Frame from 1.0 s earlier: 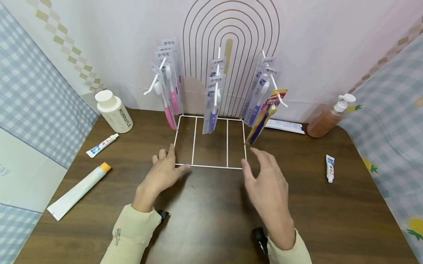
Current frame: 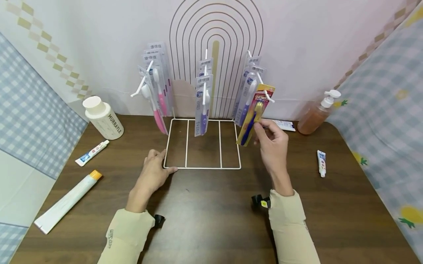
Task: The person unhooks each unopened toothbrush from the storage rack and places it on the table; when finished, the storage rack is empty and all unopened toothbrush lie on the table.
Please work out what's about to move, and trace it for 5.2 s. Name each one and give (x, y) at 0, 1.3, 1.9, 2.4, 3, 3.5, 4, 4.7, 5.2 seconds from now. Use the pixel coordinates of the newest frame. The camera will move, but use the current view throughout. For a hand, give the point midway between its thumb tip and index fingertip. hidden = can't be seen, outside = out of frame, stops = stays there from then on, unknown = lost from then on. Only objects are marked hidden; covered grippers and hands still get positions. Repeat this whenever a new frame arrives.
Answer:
blue toothbrush in yellow pack: (255, 115) (255, 165) stops
packaged purple toothbrush: (248, 98) (248, 98) (248, 98) (248, 98) (250, 97) (247, 99) (260, 99) (267, 150) (266, 160)
right hand: (256, 124) (259, 161) (258, 162) (260, 141) (247, 107) (247, 110) (258, 111) (271, 144) (269, 154)

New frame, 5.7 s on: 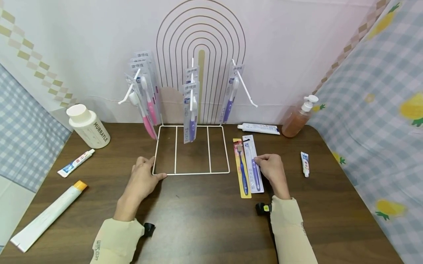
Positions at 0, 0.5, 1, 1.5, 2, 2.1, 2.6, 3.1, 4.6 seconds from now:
packaged purple toothbrush: (231, 95) (231, 95) (231, 95) (231, 95) (231, 95) (231, 95) (227, 96) (245, 99) (260, 164)
right hand: (257, 159) (256, 161) (255, 162) (256, 160) (244, 106) (240, 100) (230, 102) (246, 106) (263, 156)

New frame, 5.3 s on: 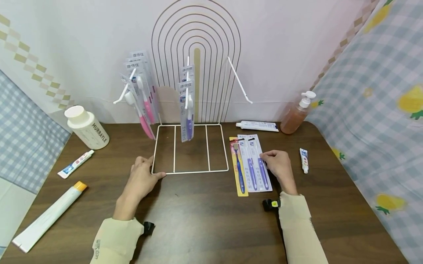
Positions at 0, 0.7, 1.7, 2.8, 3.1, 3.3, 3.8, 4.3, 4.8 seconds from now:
packaged purple toothbrush: (187, 111) (187, 111) (187, 111) (198, 108) (208, 115) (216, 124) (246, 139) (271, 154) (269, 160)
right hand: (263, 155) (264, 156) (223, 126) (202, 114) (211, 119) (220, 126) (250, 132) (272, 143) (271, 151)

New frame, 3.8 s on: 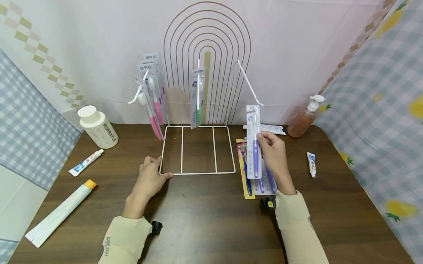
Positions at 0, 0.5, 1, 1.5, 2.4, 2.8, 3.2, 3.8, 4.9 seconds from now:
packaged purple toothbrush: (254, 142) (278, 156) (276, 163) (276, 165) stops
right hand: (258, 135) (280, 146) (278, 154) (279, 158) (280, 160) (280, 160) (278, 154) (224, 114) (204, 99)

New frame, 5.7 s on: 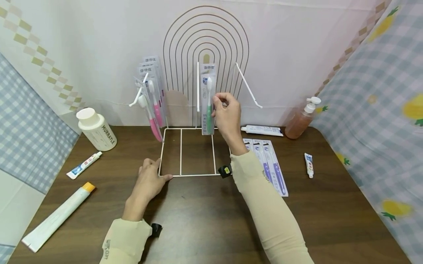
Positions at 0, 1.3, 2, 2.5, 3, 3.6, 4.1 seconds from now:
packaged green toothbrush: (208, 99) (261, 150) (286, 162) (284, 165) stops
right hand: (215, 98) (266, 139) (290, 149) (287, 153) (285, 155) stops

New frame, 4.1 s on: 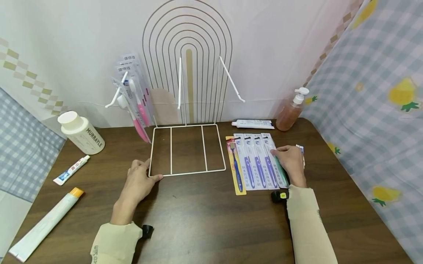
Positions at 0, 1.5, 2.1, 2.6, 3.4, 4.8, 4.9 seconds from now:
packaged pink toothbrush: (132, 111) (132, 111) (132, 111) (132, 111) (135, 112) (138, 162) (136, 165)
left hand: (157, 166) (158, 166) (157, 166) (136, 126) (137, 121) (138, 161) (137, 163)
right hand: (275, 151) (255, 145) (221, 160) (222, 158) (222, 156) (223, 160) (223, 160)

